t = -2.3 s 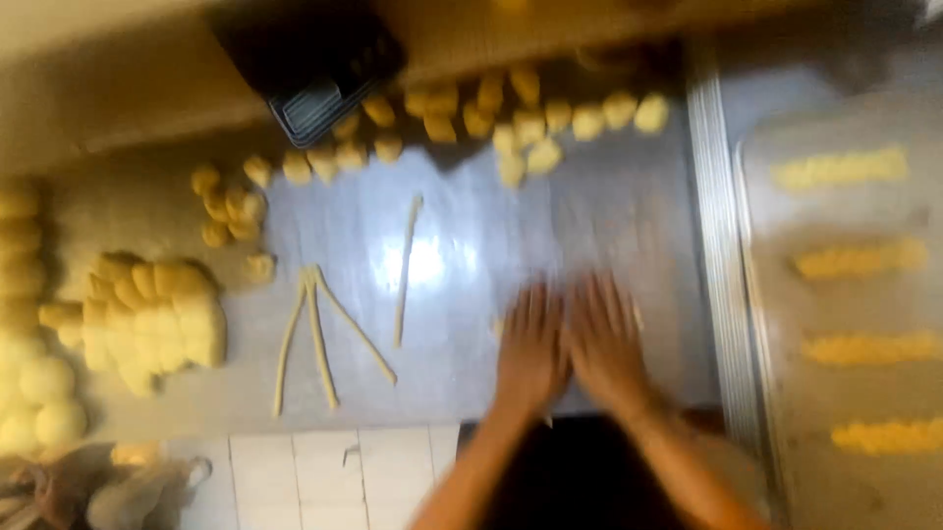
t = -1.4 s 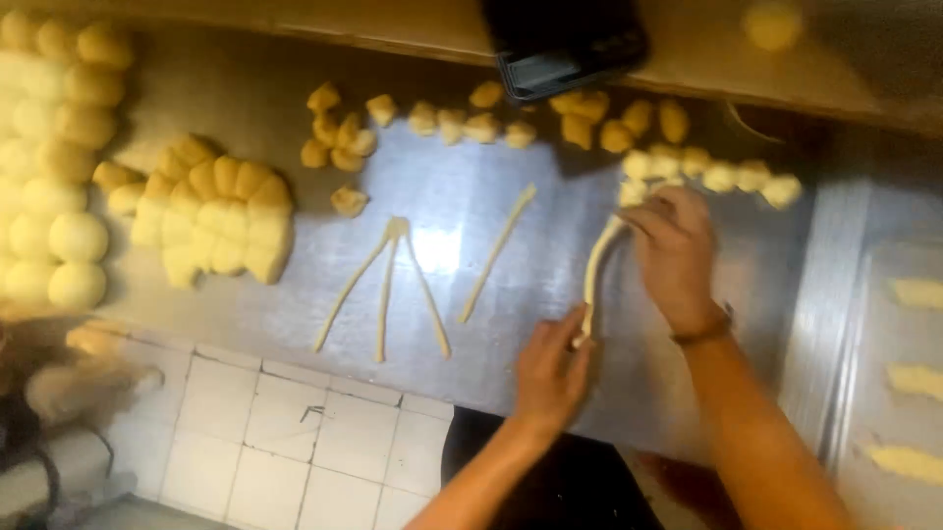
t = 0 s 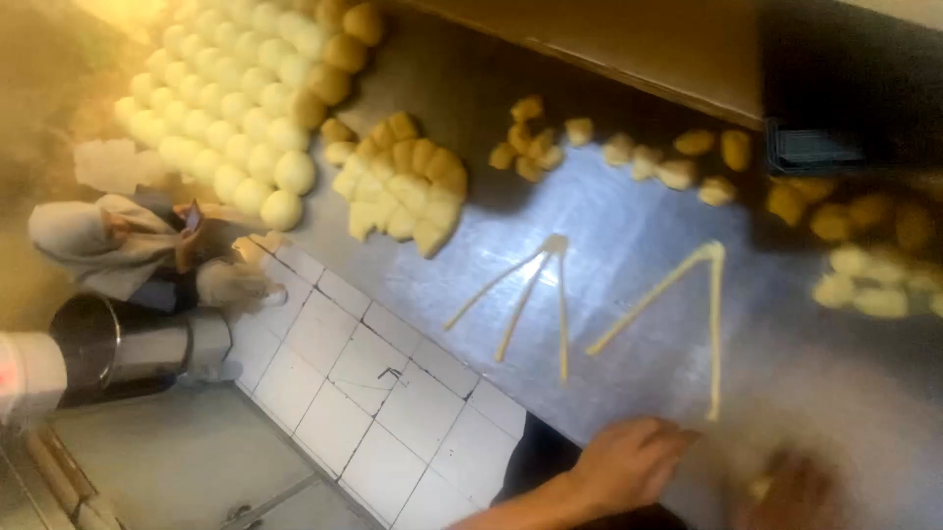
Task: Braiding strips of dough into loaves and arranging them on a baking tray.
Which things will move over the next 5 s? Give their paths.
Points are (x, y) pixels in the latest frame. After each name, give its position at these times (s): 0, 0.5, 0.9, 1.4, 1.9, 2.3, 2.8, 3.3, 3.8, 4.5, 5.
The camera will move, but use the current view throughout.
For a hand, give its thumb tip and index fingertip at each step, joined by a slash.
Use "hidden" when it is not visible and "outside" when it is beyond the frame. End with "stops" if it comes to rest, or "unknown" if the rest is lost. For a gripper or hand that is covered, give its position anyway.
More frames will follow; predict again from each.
three-strand dough braid: (525, 302) (525, 302) (525, 302) (525, 302) (525, 302) (525, 302) (525, 302) (525, 302) (533, 280) (548, 243) (543, 248)
three-strand dough braid: (685, 302) (685, 302) (685, 302) (685, 302) (685, 302) (685, 302) (679, 307) (664, 283) stops
dough strip: (762, 486) (905, 453) outside outside outside outside (701, 310) (610, 253) stops
left hand: (673, 461)/(693, 436) (762, 438)/(782, 416) (779, 415)/(812, 402) (803, 496)/(836, 453) (820, 472)/(859, 435) (768, 409)/(794, 391) (671, 386)/(672, 351) (529, 373)/(543, 356) (462, 277)/(458, 271) (522, 305)/(542, 271) (497, 226)/(499, 214)
right hand: (685, 368)/(698, 330) (825, 384)/(896, 367) (898, 496)/(914, 476) (793, 501)/(849, 472) (829, 493)/(884, 466) outside/(930, 509) (710, 271)/(705, 255) (773, 249)/(806, 225) (568, 331)/(584, 332) (630, 259)/(648, 262) (585, 292)/(611, 275)

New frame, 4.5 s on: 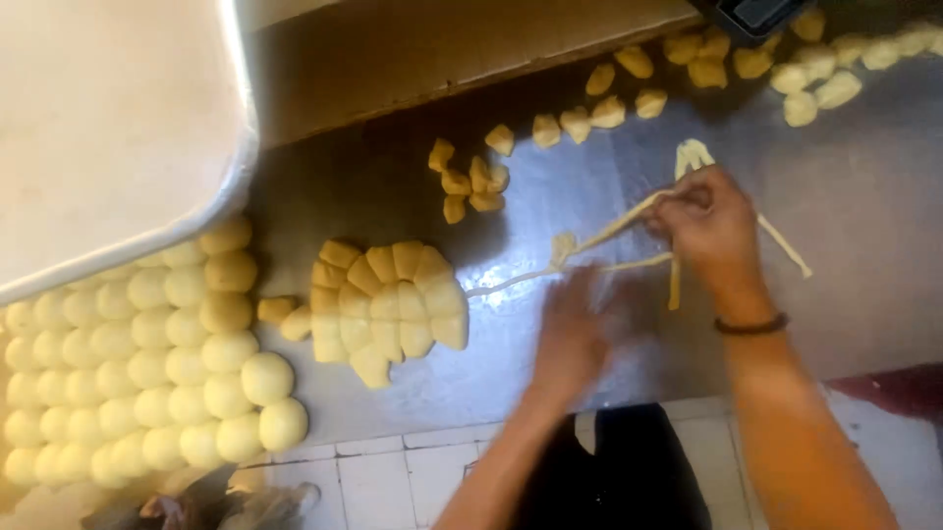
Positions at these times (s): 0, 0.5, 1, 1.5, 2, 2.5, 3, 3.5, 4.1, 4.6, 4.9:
three-strand dough braid: (566, 259) (563, 266) (561, 265) (564, 270) (562, 274) (561, 274) (562, 276) (561, 278) (700, 204) (619, 286) outside
left hand: (595, 329)/(586, 287) (517, 281)/(508, 269) (506, 294)/(500, 282) (547, 328)/(534, 303) (578, 324)/(567, 307) (540, 313)/(540, 309) (560, 342)/(551, 331) (579, 334)/(565, 317) (663, 247)/(638, 238) (540, 307)/(532, 301) outside
right hand: (655, 219)/(672, 211) (631, 274)/(644, 244) (538, 321)/(549, 299) (604, 295)/(612, 285) (614, 299)/(619, 285) (575, 333)/(563, 316) (578, 341)/(563, 319) (666, 323)/(653, 302) (761, 172)/(742, 143) (689, 271)/(668, 246) outside

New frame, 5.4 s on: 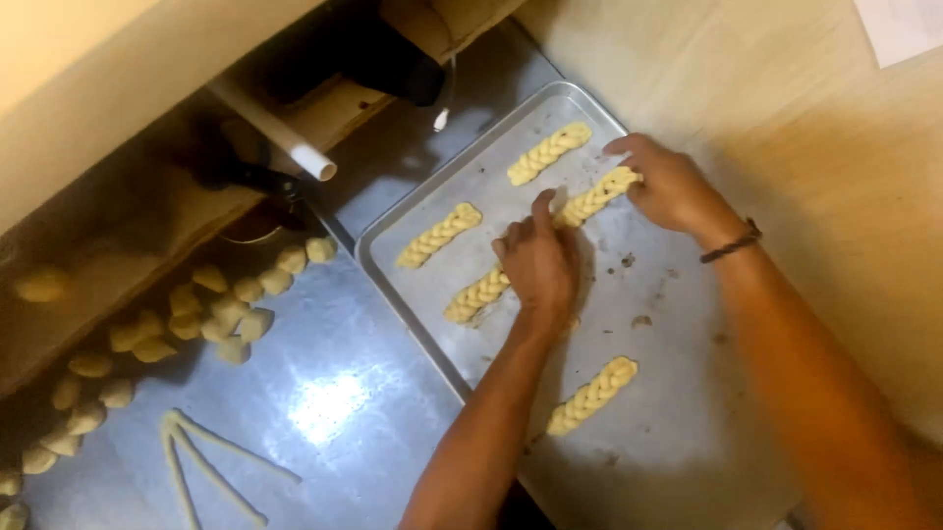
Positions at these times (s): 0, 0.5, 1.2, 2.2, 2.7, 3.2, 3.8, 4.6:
three-strand dough braid: (214, 468) (214, 468) outside (67, 496) (82, 490) (83, 501) (94, 494) (92, 499)
left hand: (564, 230)/(552, 192) (489, 322)/(475, 279) outside (56, 506)/(38, 493) (92, 527)/(74, 519) outside/(160, 508) (156, 509)/(151, 499) (163, 513)/(162, 512)
right hand: (635, 185)/(611, 151) (503, 266)/(482, 252) (186, 512)/(202, 473) (166, 495)/(157, 459) (164, 487)/(161, 474) (224, 434)/(230, 424) (221, 466)/(216, 449) (195, 480)/(190, 470)

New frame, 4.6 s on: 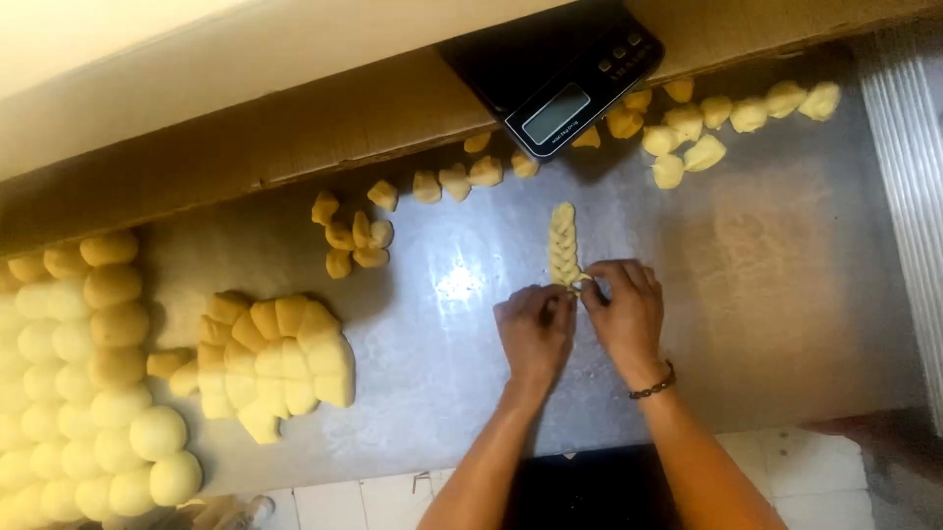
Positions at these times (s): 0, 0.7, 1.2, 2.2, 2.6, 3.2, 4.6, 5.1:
three-strand dough braid: (563, 247) (561, 251) (559, 255) (561, 253) (558, 247) (559, 258) outside outside
left hand: (567, 296)/(562, 295) (571, 309)/(570, 292) (545, 307)/(536, 299) (585, 313)/(566, 309) (556, 290)/(541, 302) (568, 294)/(549, 289) outside (709, 361)/(703, 335)
right hand: (588, 281)/(596, 269) (589, 285)/(592, 278) (588, 316)/(568, 303) (687, 307)/(675, 283) (668, 302)/(656, 276) (571, 255)/(583, 238) outside (887, 206)/(873, 179)

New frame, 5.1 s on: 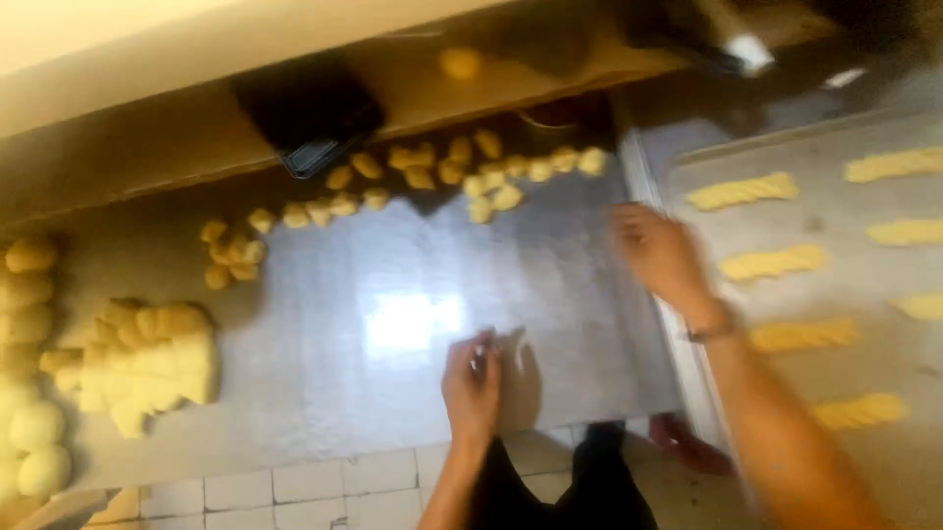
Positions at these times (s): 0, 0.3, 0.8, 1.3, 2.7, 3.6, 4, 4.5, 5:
piece of dough: (505, 197) (501, 204) (509, 283) (497, 297) (433, 318) (307, 361) stops
piece of dough: (253, 252) (253, 252) (253, 252) hidden hidden (284, 246) (460, 367) (448, 318) (477, 336)
left hand: (491, 350)/(487, 328) (390, 383)/(391, 361) (386, 355)/(382, 333) (481, 319)/(478, 272) (375, 362)/(361, 325) (214, 327)/(198, 309) (310, 271)/(294, 244) (405, 342)/(400, 313) (419, 351)/(423, 335)
right hand: (622, 231)/(616, 211) (515, 214)/(495, 182) (460, 375)/(494, 335) (508, 267)/(526, 222) (476, 289)/(474, 281) (287, 241)/(289, 211) (442, 382)/(466, 331) (438, 281)/(454, 240) (527, 333)/(518, 314)

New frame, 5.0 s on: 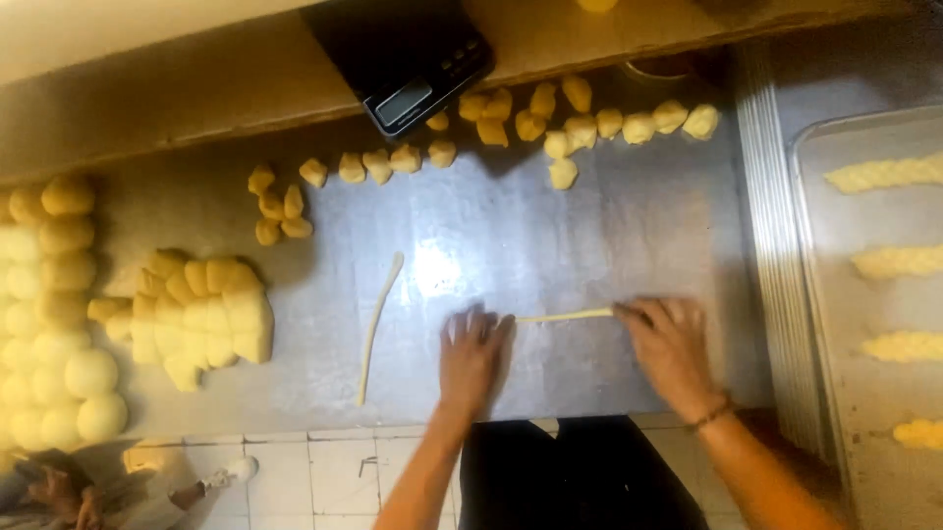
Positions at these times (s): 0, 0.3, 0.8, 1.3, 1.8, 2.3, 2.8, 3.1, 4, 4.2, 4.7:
piece of dough: (563, 315) (574, 329) (577, 301) (434, 321) stops
piece of dough: (293, 202) (293, 202) (293, 202) (293, 202) (293, 202) (486, 260) (543, 296) (533, 255) (579, 295) (596, 279) (395, 334)
left hand: (496, 327)/(500, 311) (573, 335)/(559, 286) (519, 312)/(509, 279) (473, 396)/(455, 378) (466, 431)/(458, 410) (405, 401)/(384, 380) (489, 366)/(476, 338) (517, 314)/(507, 277) (576, 323)/(560, 274) (541, 284)/(534, 241) (408, 390)/(376, 364)
right hand: (623, 316)/(616, 296) (569, 333)/(579, 286) (626, 291)/(627, 252) (417, 271)/(404, 269) (354, 225)/(330, 217) (478, 289)/(476, 267) (554, 208)/(593, 161) (535, 200)/(560, 152) (577, 322)/(579, 271) (630, 269)/(629, 230) (420, 273)/(409, 267)

